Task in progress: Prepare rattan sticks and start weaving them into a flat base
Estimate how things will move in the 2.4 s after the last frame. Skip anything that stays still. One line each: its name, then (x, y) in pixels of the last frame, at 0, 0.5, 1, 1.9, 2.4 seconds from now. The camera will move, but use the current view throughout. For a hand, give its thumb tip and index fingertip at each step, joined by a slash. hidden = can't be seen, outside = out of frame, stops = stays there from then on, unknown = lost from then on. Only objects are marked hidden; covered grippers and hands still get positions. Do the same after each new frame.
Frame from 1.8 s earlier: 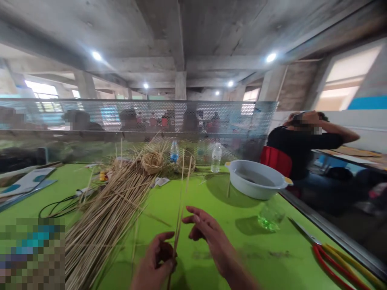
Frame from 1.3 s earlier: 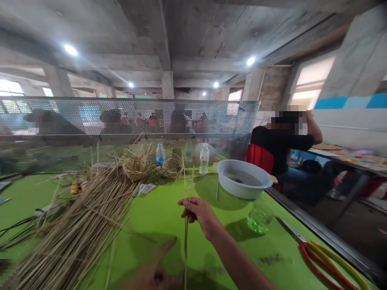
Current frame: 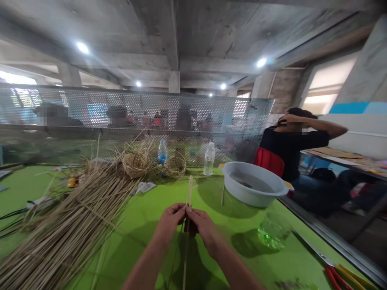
small bunch of rattan sticks: (187, 234) (188, 244) (188, 250) (184, 245) (187, 237)
left hand: (191, 206)/(191, 209) (194, 211)/(196, 207) (191, 217)/(196, 208) (190, 208)/(189, 211) (182, 206)/(183, 207)
right hand: (186, 206)/(186, 222) (189, 205)/(190, 219) (187, 210)/(190, 224) (181, 216)/(181, 235) (180, 224)/(184, 233)

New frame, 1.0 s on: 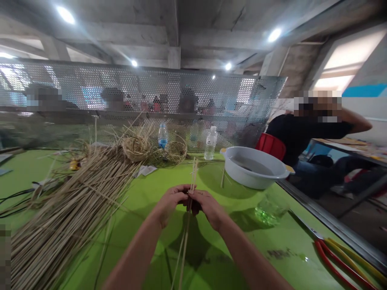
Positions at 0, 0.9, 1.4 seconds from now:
small bunch of rattan sticks: (187, 226) (185, 221) (186, 214)
left hand: (191, 196)/(196, 189) (190, 188)/(189, 192) (182, 187)/(183, 189)
right hand: (187, 190)/(189, 203) (181, 196)/(182, 213) (180, 203)/(184, 211)

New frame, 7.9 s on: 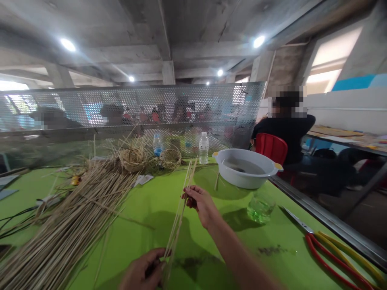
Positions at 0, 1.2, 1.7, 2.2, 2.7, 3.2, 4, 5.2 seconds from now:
small bunch of rattan sticks: (179, 222) (175, 235) (182, 236) (185, 219) (186, 211) (176, 221) (182, 230) (182, 241)
single thin rattan stick: hidden outside outside (100, 256) (124, 225) (142, 202) (177, 225) (173, 254)
left hand: (166, 262)/(171, 254) (137, 281)/outside (93, 236)/(92, 238) (30, 177)/(22, 181) outside (150, 181)/(147, 184) (187, 194)/(186, 191) (191, 196)/(193, 186)
right hand: (184, 188)/(185, 192) (195, 187)/(197, 186) (190, 192)/(192, 190) (186, 194)/(187, 194) (185, 195)/(186, 196) (172, 203)/(176, 208) (183, 191)/(187, 196) (188, 190)/(191, 193)

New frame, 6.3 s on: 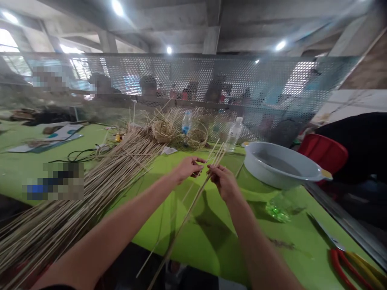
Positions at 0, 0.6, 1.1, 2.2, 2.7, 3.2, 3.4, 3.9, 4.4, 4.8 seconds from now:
small bunch of rattan sticks: (195, 201) (196, 195) (190, 206) (198, 180) stops
left hand: (207, 168)/(207, 164) (211, 171)/(211, 164) (215, 175)/(215, 176) (208, 175)/(207, 184) (207, 179)/(207, 189) (206, 177)/(208, 187) stops
right hand: (209, 166)/(210, 168) (209, 164)/(208, 168) (209, 166)/(212, 169) (219, 157)/(220, 151) (230, 153)/(228, 146) (224, 155)/(218, 152) (225, 156)/(218, 152) (223, 156)/(220, 156) (213, 161)/(213, 165) (212, 161)/(211, 164)

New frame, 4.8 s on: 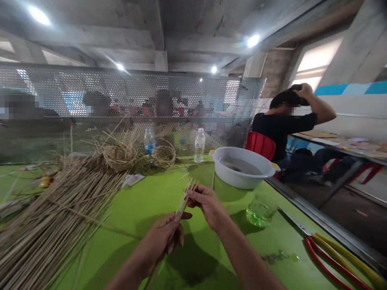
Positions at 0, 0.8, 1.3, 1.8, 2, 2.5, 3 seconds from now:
small bunch of rattan sticks: (175, 222) (174, 221) (179, 213) (183, 227) (179, 234) (173, 239) (167, 244)
left hand: (184, 214)/(189, 220) (184, 213)/(187, 223) (180, 212)/(189, 223) (98, 241)/(105, 244) (34, 248)/(26, 257) (52, 250)/(45, 249) (45, 251)/(37, 251)
right hand: (186, 191)/(186, 193) (184, 190)/(180, 193) (174, 207)/(168, 210) (188, 201)/(184, 205) (186, 200)/(183, 205) stops

